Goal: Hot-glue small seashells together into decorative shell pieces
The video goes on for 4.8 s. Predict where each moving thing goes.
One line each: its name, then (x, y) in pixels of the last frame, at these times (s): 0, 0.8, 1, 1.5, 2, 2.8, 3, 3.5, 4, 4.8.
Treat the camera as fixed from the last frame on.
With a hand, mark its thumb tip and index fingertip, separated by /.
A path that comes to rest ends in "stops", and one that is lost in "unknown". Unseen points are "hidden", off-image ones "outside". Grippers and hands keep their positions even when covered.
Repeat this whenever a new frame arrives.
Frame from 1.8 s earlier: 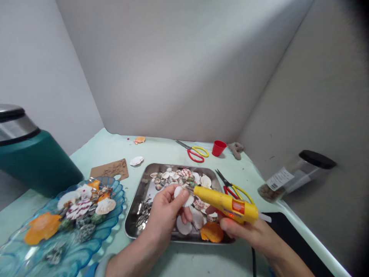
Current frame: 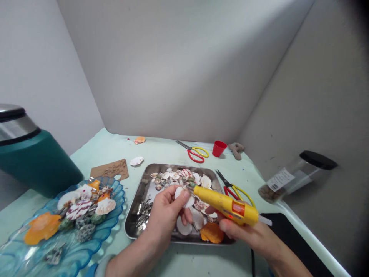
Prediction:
yellow hot glue gun: (231, 206) (231, 207) (232, 207) (232, 206) (209, 213) (200, 223) stops
white scallop shell ornament: (184, 197) (180, 193) (181, 193) (181, 194) (175, 191) (182, 195) (184, 195) (186, 196) stops
left hand: (192, 189)/(191, 196) (187, 185)/(186, 193) (187, 186)/(186, 194) (187, 186)/(186, 193) (181, 182)/(180, 188) (189, 187)/(188, 192) (191, 188)/(190, 191) (191, 190)/(191, 196) (194, 192)/(192, 196) (195, 192)/(191, 196)
right hand: (220, 221)/(209, 216) (219, 221)/(209, 216) (219, 222)/(208, 214) (221, 220)/(209, 214) (216, 222)/(204, 199) (199, 196)/(198, 206) (200, 194)/(201, 208) (200, 195)/(206, 212) (202, 194)/(208, 211) (202, 195)/(210, 212)

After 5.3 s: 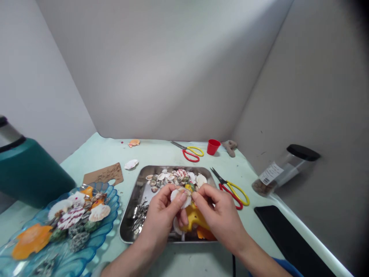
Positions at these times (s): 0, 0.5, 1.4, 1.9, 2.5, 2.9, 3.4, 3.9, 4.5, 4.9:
yellow hot glue gun: (195, 219) (195, 219) (195, 219) (195, 219) (195, 219) (195, 219) (195, 219) (191, 222) (222, 196) (210, 199)
white scallop shell ornament: (181, 198) (180, 195) (185, 197) (186, 199) (188, 204) (188, 203) (187, 200) (174, 193) (176, 193) (178, 194)
left hand: (187, 192)/(185, 195) (186, 192)/(185, 189) (189, 194)/(189, 190) (190, 197)/(189, 192) (190, 196)/(192, 194) (195, 201)/(194, 191) (189, 193)/(188, 192) (180, 186)/(175, 182) (182, 187)/(180, 191) (183, 187)/(178, 191)
right hand: (195, 194)/(202, 209) (193, 198)/(193, 203) (198, 201)/(200, 210) (198, 203)/(202, 212) (197, 202)/(201, 213) (199, 200)/(205, 212) (196, 198)/(202, 212) (197, 230)/(195, 216) (220, 202)/(229, 226) (213, 210)/(219, 229)

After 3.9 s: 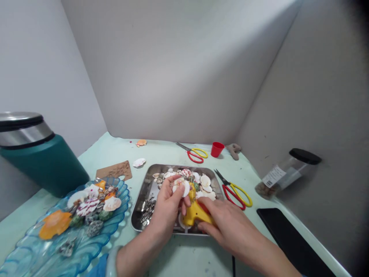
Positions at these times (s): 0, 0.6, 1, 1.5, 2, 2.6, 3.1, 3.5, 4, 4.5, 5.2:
yellow hot glue gun: (197, 213) (227, 188) (218, 193) (218, 193) (220, 193) (223, 191) (222, 192) (222, 193) (222, 194) (225, 193) (199, 211)
left hand: (187, 182)/(182, 179) (189, 183)/(186, 187) (190, 183)/(185, 187) (190, 184)/(187, 187) (187, 182)/(185, 184) (183, 180)/(181, 184) (183, 180)/(183, 183) (189, 183)/(188, 186) (189, 182)/(188, 185) (185, 181)/(184, 185) (183, 180)/(181, 183)
right hand: (202, 224)/(200, 211) (224, 197)/(232, 219) (218, 204)/(223, 223) (218, 203)/(224, 224) (219, 203)/(225, 224) (222, 199)/(229, 224) (222, 201)/(229, 224) (222, 202)/(228, 223) (221, 203)/(226, 224) (223, 200)/(230, 226) (208, 224)/(205, 206)

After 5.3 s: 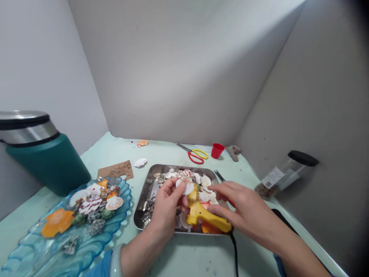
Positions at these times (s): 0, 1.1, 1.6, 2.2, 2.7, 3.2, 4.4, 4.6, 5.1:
left hand: (187, 182)/(185, 184) (192, 184)/(188, 186) (191, 185)/(188, 186) (189, 184)/(187, 186) (192, 185)/(187, 186) (193, 186)/(188, 184) (194, 185)/(189, 185) (191, 184)/(188, 186) (188, 183)/(183, 181)
right hand: (209, 205)/(206, 194) (199, 180)/(203, 189) (199, 178)/(204, 190) (199, 179)/(203, 190) (199, 179)/(204, 190) (199, 180)/(205, 190) (199, 181)/(206, 192) (199, 181)/(205, 192) (193, 184)/(196, 187)

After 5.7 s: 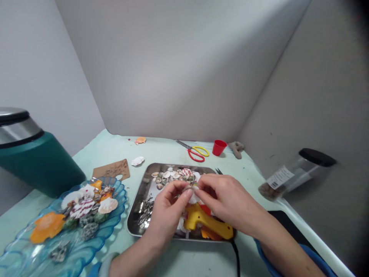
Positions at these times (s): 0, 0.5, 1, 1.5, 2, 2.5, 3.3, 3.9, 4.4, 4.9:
white scallop shell ornament: (193, 195) (195, 197) (195, 197) (197, 202) (195, 196) (192, 194) (191, 195) (187, 191) (182, 193) (182, 194)
left hand: (192, 189)/(189, 186) (195, 191)/(190, 196) (193, 189)/(191, 193) (194, 192)/(188, 190) (194, 190)/(190, 190) (192, 196)/(192, 191) (189, 193)/(190, 194) (189, 189)/(188, 187) (187, 192)/(190, 189) (188, 193)/(191, 192)
right hand: (201, 187)/(207, 198) (202, 188)/(205, 197) (199, 187)/(190, 181) (200, 186)/(194, 189) (201, 183)/(199, 187) (200, 190)/(202, 196) (200, 192)/(201, 198) (196, 188)/(199, 192) (193, 189)/(190, 192) (192, 189)/(189, 193)

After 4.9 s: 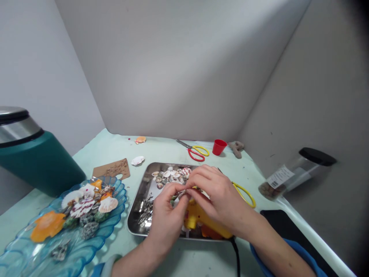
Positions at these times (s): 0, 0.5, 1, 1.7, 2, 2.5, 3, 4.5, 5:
white scallop shell ornament: (182, 193) (188, 191) (185, 187) (189, 192) (187, 191) (186, 191) (193, 193) (191, 192) (194, 193)
left hand: (189, 193)/(191, 192) (192, 188)/(195, 193) (183, 182)/(193, 183) (190, 188)/(189, 183) (188, 185)/(187, 186) (185, 184)/(186, 188) (190, 186)/(192, 187) (184, 180)/(192, 178) (192, 188)/(194, 190)
right hand: (192, 188)/(189, 192) (197, 178)/(194, 185) (200, 174)/(190, 172) (196, 184)/(199, 195) (194, 194)/(200, 198) (193, 195)/(198, 200) (199, 187)/(199, 194) (196, 186)/(201, 195) (199, 184)/(194, 188)

